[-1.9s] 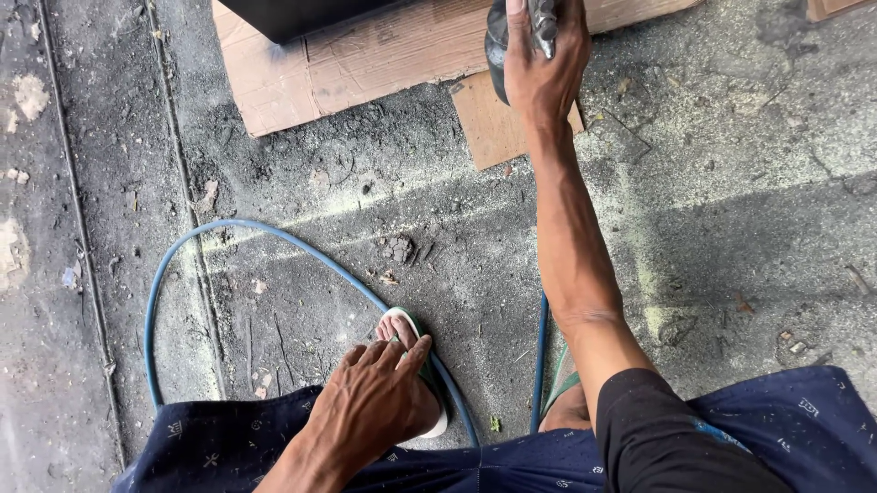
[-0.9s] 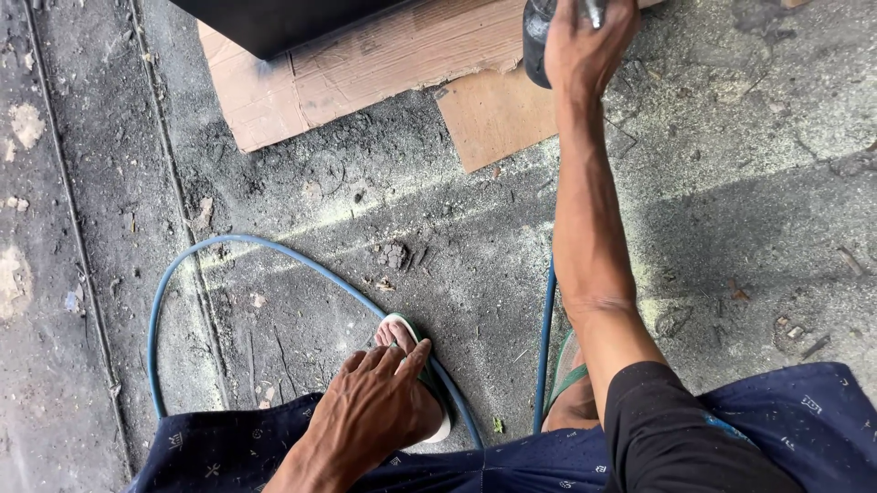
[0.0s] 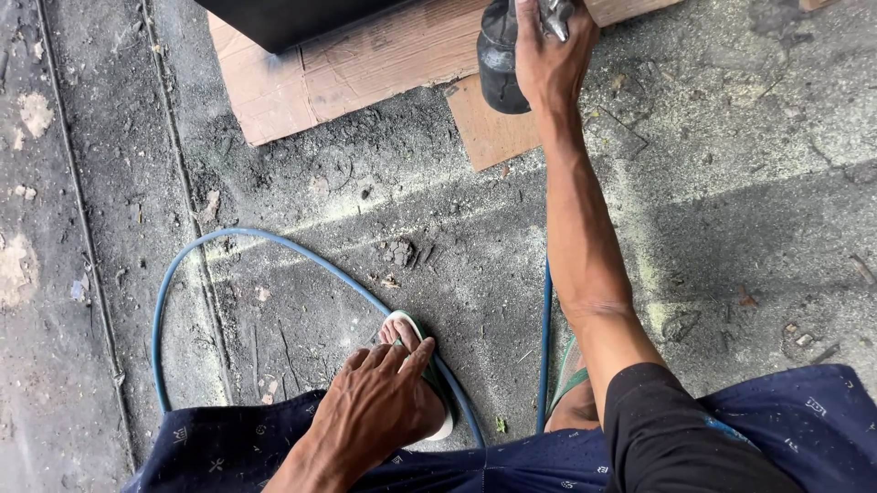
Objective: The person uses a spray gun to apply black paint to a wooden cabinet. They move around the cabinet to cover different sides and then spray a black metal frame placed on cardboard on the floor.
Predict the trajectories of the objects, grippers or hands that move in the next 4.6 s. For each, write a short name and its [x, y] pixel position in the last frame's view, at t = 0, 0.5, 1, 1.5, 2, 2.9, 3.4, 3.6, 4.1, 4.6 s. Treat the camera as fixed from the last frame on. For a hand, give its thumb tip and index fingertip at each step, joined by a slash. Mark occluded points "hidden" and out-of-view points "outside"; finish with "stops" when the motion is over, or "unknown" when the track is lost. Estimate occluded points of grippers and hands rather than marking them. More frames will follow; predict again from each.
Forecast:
metal spray gun with black paint cup: [508, 48] [536, 46] [548, 31] [507, 50] [520, 57] [549, 52] [521, 55] [506, 59] [502, 65] [529, 67]
right hand: outside outside outside [514, 11]/outside [536, 5]/[563, 13] outside [532, 9]/outside [513, 16]/outside [509, 18]/[520, 25] [538, 17]/[552, 32]

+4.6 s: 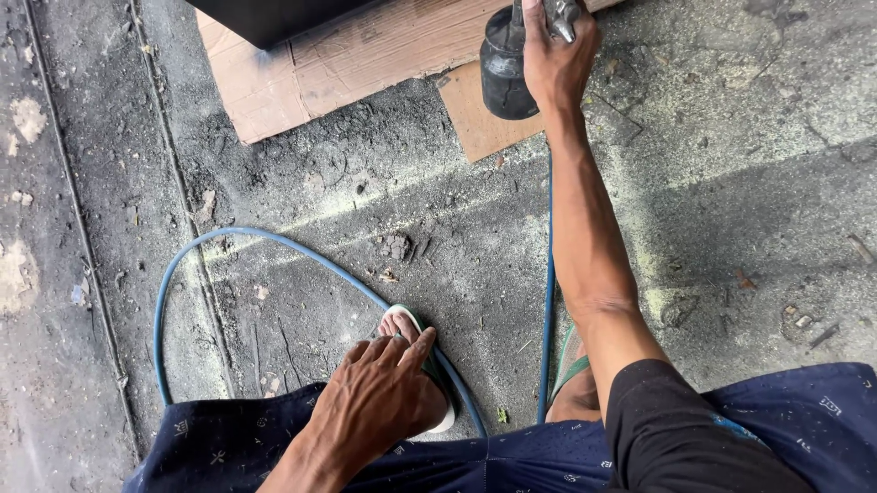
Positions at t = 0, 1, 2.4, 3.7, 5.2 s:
metal spray gun with black paint cup: [517, 52] [535, 45] [502, 58] [540, 50] [520, 67]
left hand: [424, 380]/[425, 329] [424, 382]/[420, 331] [419, 378]/[417, 310] stops
right hand: [524, 0]/[539, 15] outside [509, 12]/[522, 9] [547, 12]/[572, 4] [532, 30]/[565, 12]

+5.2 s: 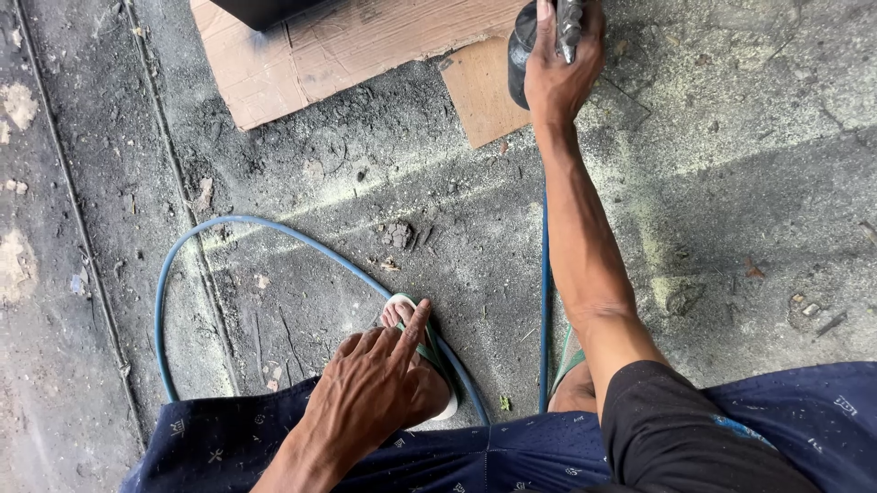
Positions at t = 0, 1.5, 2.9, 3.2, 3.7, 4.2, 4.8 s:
metal spray gun with black paint cup: [529, 47] [558, 51] outside outside [501, 120] [485, 122] [457, 88]
blue air hose: [544, 322] [544, 322] [544, 322] [544, 322] [535, 299] [531, 311] [509, 290]
left hand: [423, 369]/[421, 303] [424, 375]/[425, 308] [443, 311]/[447, 255] [437, 301]/[439, 257] [522, 228]/[520, 207] [516, 217]/[527, 205] [491, 176]/[505, 169]
right hand: [542, 6]/outside [578, 3]/outside outside outside [514, 78]/[512, 96] [479, 98]/[493, 102] [458, 57]/[467, 67]

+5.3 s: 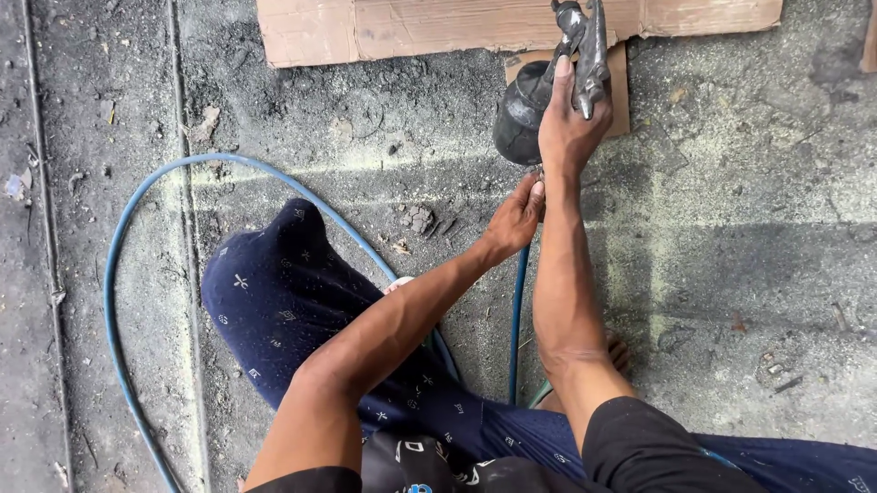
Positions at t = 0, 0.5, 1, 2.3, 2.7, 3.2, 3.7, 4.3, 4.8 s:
metal spray gun with black paint cup: [547, 90] [550, 95] [472, 117] [418, 75] [402, 28] [533, 26] [630, 35] [715, 131] [780, 166]
blue air hose: [518, 301] [518, 301] [510, 318] [488, 305] [478, 307] [487, 316] [531, 318] [521, 336] [591, 337]
left hand: [542, 187]/[552, 177] [543, 194]/[554, 184] [500, 214]/[506, 190] [466, 200]/[467, 167] [460, 178]/[469, 147] [504, 191]/[523, 165] [577, 201]/[599, 174] [618, 244]/[627, 222] [641, 161]/[648, 131]
right hand: [565, 64]/[565, 73] [567, 71]/[562, 82] [471, 95]/[482, 106] [418, 65]/[438, 67] [418, 44]/[437, 25] [549, 56]/[549, 55] [663, 36]/[643, 45] [794, 126]/[748, 114] outside/[856, 168]

